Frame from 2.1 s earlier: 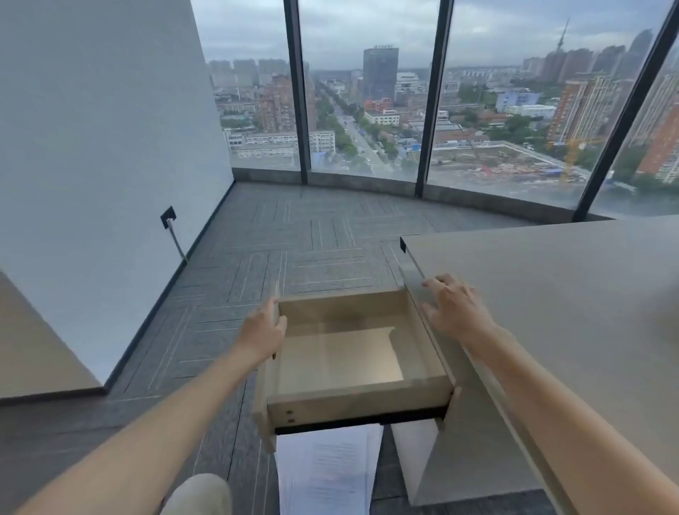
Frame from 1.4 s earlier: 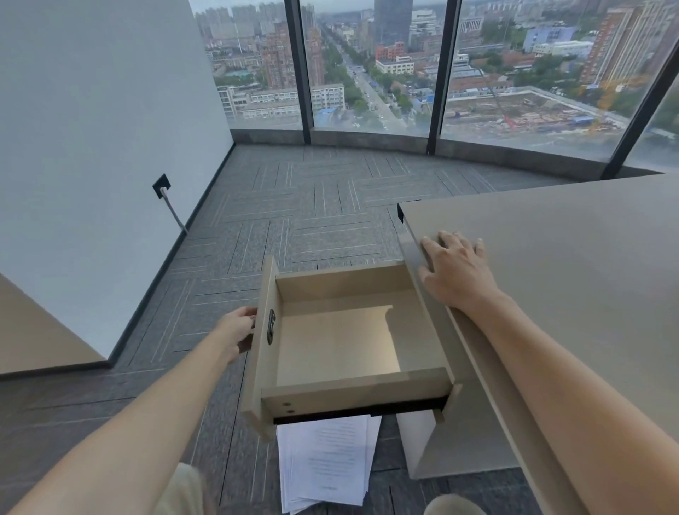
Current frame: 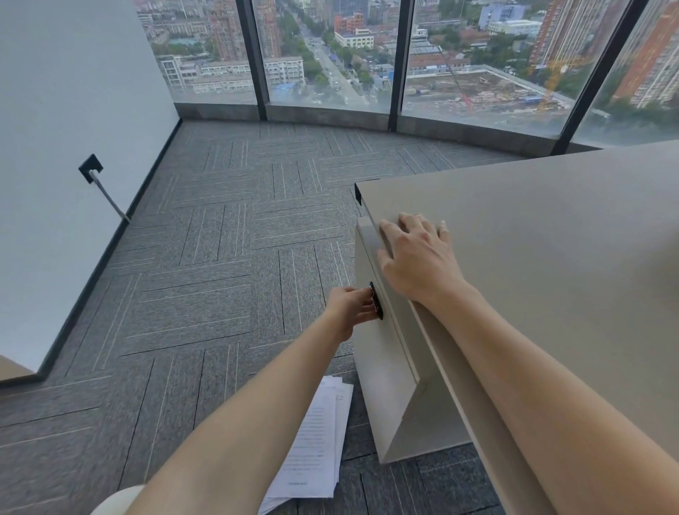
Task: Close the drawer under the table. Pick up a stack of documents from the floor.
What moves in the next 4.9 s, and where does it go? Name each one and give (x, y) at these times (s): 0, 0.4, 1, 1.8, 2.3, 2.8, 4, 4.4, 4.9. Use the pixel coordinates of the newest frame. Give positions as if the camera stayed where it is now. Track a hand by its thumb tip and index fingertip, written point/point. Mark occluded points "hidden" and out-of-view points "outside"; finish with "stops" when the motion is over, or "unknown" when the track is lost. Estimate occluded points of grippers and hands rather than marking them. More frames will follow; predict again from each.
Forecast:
beige wooden drawer: (384, 313) (384, 313) (372, 324) stops
stack of white printed documents: (310, 441) (310, 441) (310, 441) (310, 441) (310, 441) (310, 441) (295, 435) (294, 433) (302, 429)
left hand: (377, 290)/(373, 297) (377, 294)/(376, 298) (370, 296)/(373, 302) (248, 295)/(253, 311) (148, 342)/(156, 336) (219, 376)/(213, 386) (254, 437)/(248, 436) (255, 432)/(243, 433) (273, 428)/(267, 416)
right hand: (382, 247)/(382, 231) (381, 241)/(381, 231) (381, 240)/(382, 231) (338, 296)/(341, 267) (227, 381)/(247, 335) (276, 389)/(290, 372) (313, 424)/(331, 405) (317, 424)/(334, 403) (321, 418)/(335, 404)

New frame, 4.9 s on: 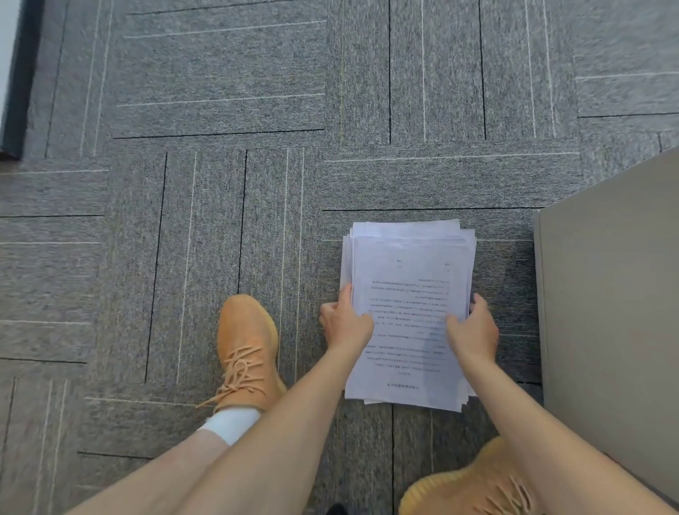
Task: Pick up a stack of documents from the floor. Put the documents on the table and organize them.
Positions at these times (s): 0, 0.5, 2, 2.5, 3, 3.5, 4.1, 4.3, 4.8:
left hand: (365, 314)/(352, 286) (358, 317)/(349, 306) unknown
right hand: (450, 316)/(474, 294) (446, 321)/(459, 306) unknown

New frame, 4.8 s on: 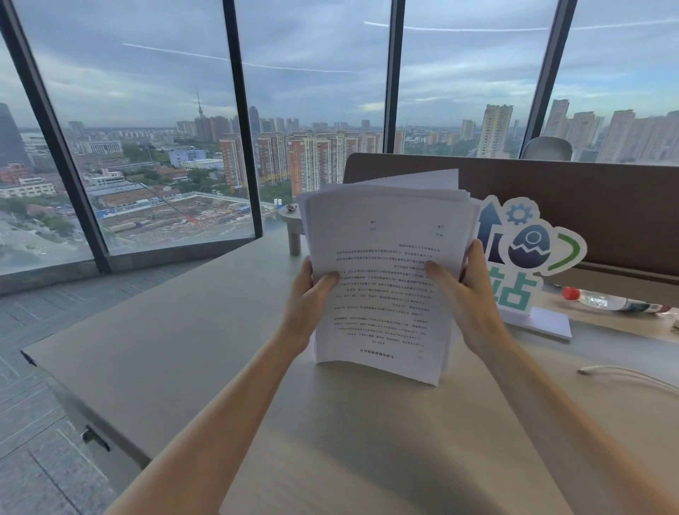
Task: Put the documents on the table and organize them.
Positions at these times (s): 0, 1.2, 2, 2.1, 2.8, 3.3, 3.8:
stack of white printed documents: (386, 278) (381, 287) (353, 285) (339, 289) (281, 306) (269, 287) (271, 284)
left hand: (333, 280)/(335, 258) (325, 304)/(339, 285) (304, 297)/(307, 293) (292, 299)/(294, 299) (239, 298)/(242, 298) (231, 278)/(236, 269) (233, 273)/(240, 269)
right hand: (428, 264)/(443, 247) (425, 289)/(424, 277) (402, 296)/(393, 279) (393, 299)/(377, 277) (315, 305)/(319, 298) (303, 289)/(302, 279) (302, 285)/(304, 280)

